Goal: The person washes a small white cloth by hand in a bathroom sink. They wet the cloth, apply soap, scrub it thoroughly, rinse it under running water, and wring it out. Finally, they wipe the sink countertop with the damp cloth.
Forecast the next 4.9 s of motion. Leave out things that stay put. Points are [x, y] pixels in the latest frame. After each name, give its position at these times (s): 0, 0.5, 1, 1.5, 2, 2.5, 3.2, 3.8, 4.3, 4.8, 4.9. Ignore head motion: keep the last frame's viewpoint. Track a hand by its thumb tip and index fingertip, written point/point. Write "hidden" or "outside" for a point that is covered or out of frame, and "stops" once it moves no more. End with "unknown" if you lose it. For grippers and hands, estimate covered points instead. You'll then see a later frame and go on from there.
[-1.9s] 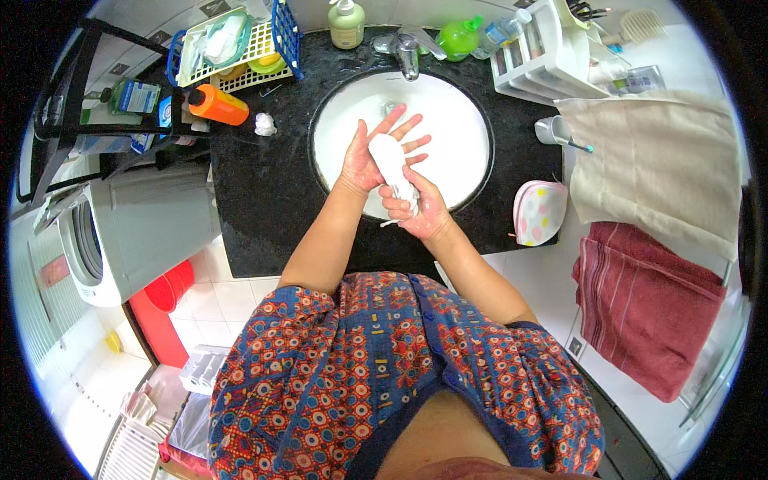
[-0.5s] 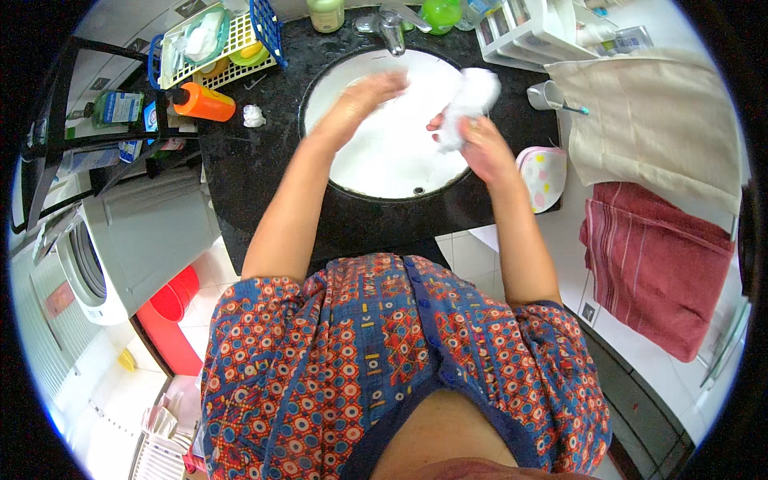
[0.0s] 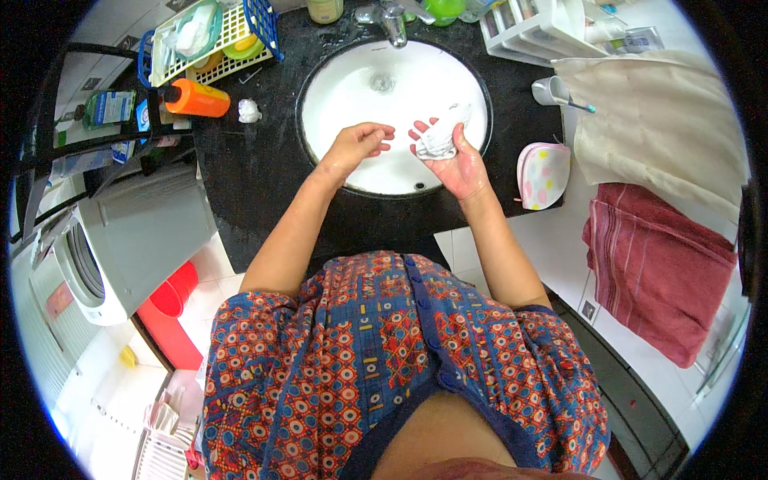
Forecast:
small white cloth: [442, 133] [448, 124] [449, 121] [473, 118] [480, 117] [473, 122] [472, 120] [469, 113] [426, 245] [448, 256] [447, 249]
left hand: [385, 135]/[391, 133] [367, 139]/[375, 134] [402, 159]/[399, 149] [370, 138]/[369, 138] [364, 114]/[357, 112] [377, 111]/[363, 91] [378, 122]/[376, 118] [325, 134]/[319, 121] [436, 240]/[425, 225] [415, 261]/[409, 255] [412, 255]/[403, 249]
right hand: [462, 123]/[429, 119] [472, 117]/[436, 114] [475, 113]/[434, 110] [497, 118]/[461, 114] [472, 128]/[484, 120] [467, 134]/[480, 127] [465, 133]/[479, 123] [464, 125]/[481, 115] [438, 253]/[440, 238] [491, 251]/[487, 242] [491, 251]/[488, 243]

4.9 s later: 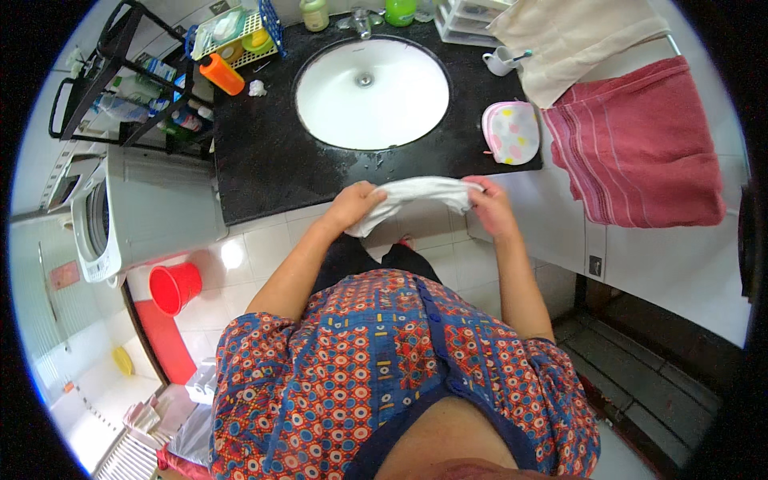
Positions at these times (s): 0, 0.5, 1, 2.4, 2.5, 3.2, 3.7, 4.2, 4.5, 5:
small white cloth: [418, 192] [414, 163] [463, 112] [234, 169] [236, 160] [259, 135] [276, 99] [296, 89] [307, 46] [305, 43]
left hand: [382, 195]/[377, 197] [392, 195]/[412, 175] [463, 117]/[451, 98] [225, 182]/[226, 173] [232, 172]/[229, 163] [283, 156]/[274, 136] [297, 114]/[290, 98] [306, 113]/[312, 94] [320, 58]/[310, 43] [319, 60]/[314, 44]
right hand: [464, 194]/[460, 187] [461, 187]/[475, 178] [462, 256]/[465, 251] [423, 221]/[422, 222] [422, 222]/[421, 222] [436, 250]/[435, 253] [432, 222]/[437, 219] [439, 146]/[464, 134] [439, 146]/[463, 133] [430, 144]/[449, 127]

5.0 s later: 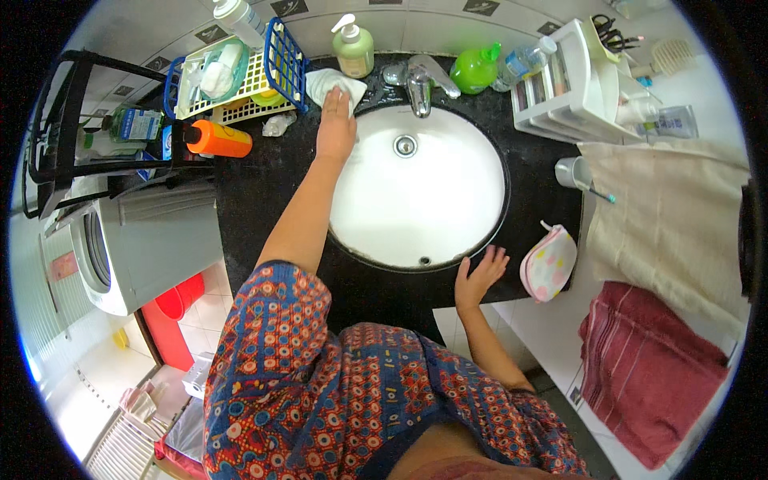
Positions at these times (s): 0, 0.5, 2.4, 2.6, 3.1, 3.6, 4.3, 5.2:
small white cloth: [334, 89] [331, 90] [376, 113] [422, 169] [458, 96] [448, 98] [440, 196] [422, 123]
pale green pump bottle: [353, 49] [349, 41] [339, 60] stops
round bright green pump bottle: [474, 70] [474, 70] [474, 70] [471, 72] [513, 148] [518, 166] [467, 61] [465, 57]
left hand: [350, 116]/[344, 92] [349, 118]/[340, 92] [400, 131]/[403, 113] [409, 156]/[406, 142] [469, 107]/[468, 86] [462, 109]/[473, 92] [439, 187]/[441, 172] [375, 225]/[382, 221]
right hand: [464, 258]/[490, 243] [335, 61]/[366, 29] [471, 124]/[487, 109] [475, 60]/[494, 53] [515, 154]/[531, 144] [521, 174]/[536, 163] [465, 69]/[481, 57] [418, 112]/[421, 91]

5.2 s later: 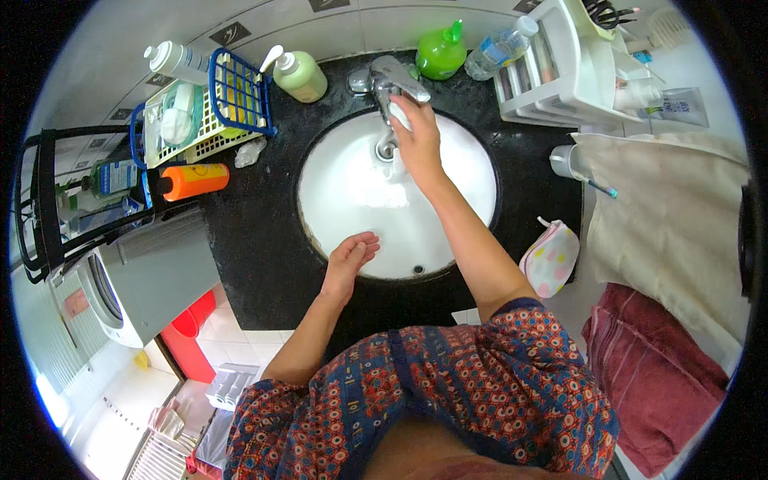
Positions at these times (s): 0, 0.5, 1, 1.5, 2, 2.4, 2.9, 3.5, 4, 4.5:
small white cloth: [400, 130] [340, 156] [298, 128] [275, 164] [268, 158] [269, 160] [257, 163] [222, 179] [276, 155] [299, 125]
orange bottle with black cap: [196, 180] [196, 180] [196, 180] [196, 180] [196, 180] [196, 180] [196, 180] [204, 248] [202, 176] [202, 161]
small crumpled white wad: [250, 152] [250, 152] [256, 154] hidden hidden hidden [256, 243] stops
small metal hex key: hidden hidden [223, 167] [223, 167] [237, 212] [242, 215] [248, 219] stops
left hand: [364, 241]/[372, 235] [334, 261]/[340, 253] [273, 170]/[269, 158] [266, 186]/[252, 168] [272, 227]/[262, 212] [270, 237]/[249, 218] [219, 174]/[194, 179] [223, 241]/[195, 235] [221, 173]/[193, 174] [222, 157]/[190, 162]
right hand: [394, 118]/[395, 95] [339, 147]/[333, 118] [303, 139]/[288, 121] [287, 177]/[268, 164] [265, 165]/[251, 153] [274, 169]/[257, 156] [265, 171]/[244, 158] [225, 186]/[205, 187] [295, 170]/[271, 154] [311, 134]/[294, 118]

